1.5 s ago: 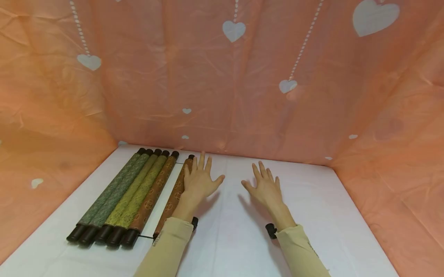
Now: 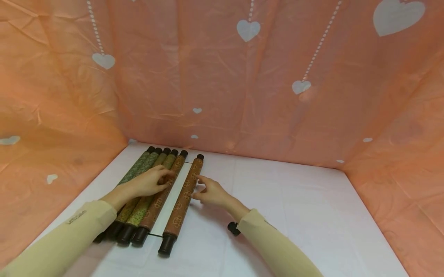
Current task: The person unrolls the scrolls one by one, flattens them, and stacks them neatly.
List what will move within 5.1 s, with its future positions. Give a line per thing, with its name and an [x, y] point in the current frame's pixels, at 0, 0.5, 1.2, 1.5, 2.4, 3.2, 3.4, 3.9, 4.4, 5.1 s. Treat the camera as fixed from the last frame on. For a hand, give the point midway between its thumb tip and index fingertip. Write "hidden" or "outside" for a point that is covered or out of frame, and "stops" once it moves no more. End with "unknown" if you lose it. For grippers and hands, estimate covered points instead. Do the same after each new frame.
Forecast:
brown patterned scroll: [173, 197] [174, 198] [186, 196] [203, 199] [238, 216] stops
left hand: [169, 180] [172, 184] [182, 183] [199, 185] [233, 208] [230, 214] [229, 212] [223, 211] [218, 204] [213, 208]
right hand: [190, 185] [184, 187] [189, 183] [206, 186] [238, 203] [243, 206] [246, 207] [249, 202] [256, 203] [265, 199]

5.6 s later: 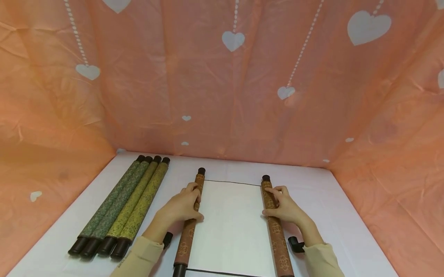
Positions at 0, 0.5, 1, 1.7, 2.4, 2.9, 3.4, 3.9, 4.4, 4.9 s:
left hand: [199, 213] [195, 206] [189, 204] [182, 204] [177, 211] [170, 211] [162, 211] [163, 215] [161, 211] [162, 204]
right hand: [261, 201] [266, 201] [268, 200] [277, 207] [285, 217] [293, 217] [302, 219] [301, 223] [304, 222] [303, 213]

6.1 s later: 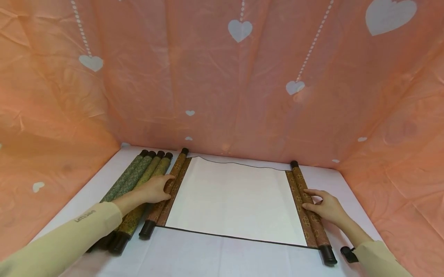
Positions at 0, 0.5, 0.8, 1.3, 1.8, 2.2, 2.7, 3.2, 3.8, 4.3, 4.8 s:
left hand: [170, 187] [169, 192] [168, 194] [155, 184] [138, 187] [135, 191] [135, 193] [138, 192] [135, 191] [133, 188] [136, 181]
right hand: [301, 199] [301, 205] [295, 201] [246, 194] [192, 189] [158, 194] [138, 203] [135, 205] [139, 197] [139, 194] [147, 187]

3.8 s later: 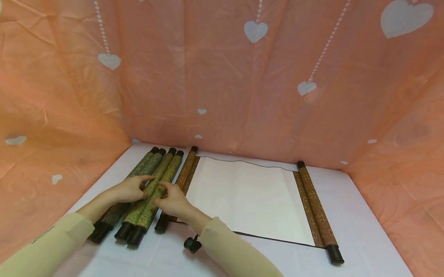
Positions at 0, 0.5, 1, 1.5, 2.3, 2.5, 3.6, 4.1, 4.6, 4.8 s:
yellow-green patterned scroll: [153, 193] [150, 192] [156, 184] [186, 180] [239, 183] [242, 182] stops
left hand: [147, 187] [146, 184] [150, 176] [177, 178] [230, 188] [234, 185] [229, 180] [235, 183] [227, 180] [224, 176]
right hand: [151, 192] [152, 190] [160, 183] [193, 177] [246, 179] [249, 178] [258, 176] [253, 177] [261, 174] [266, 174]

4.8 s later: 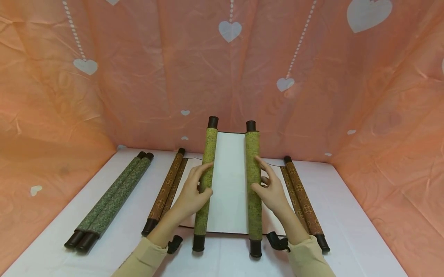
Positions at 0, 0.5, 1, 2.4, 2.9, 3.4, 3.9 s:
left hand: [210, 175] [213, 175] [206, 173] [194, 168] [186, 167] [186, 166] [180, 165]
right hand: [251, 171] [252, 169] [260, 166] [274, 166] [278, 166] [278, 167] [283, 170]

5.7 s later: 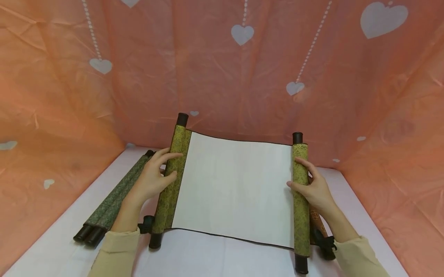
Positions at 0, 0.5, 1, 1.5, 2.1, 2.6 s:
left hand: [176, 164] [170, 161] [163, 160] [161, 161] [154, 159] [153, 160]
right hand: [289, 169] [297, 166] [301, 168] [294, 166] [306, 160] [302, 164]

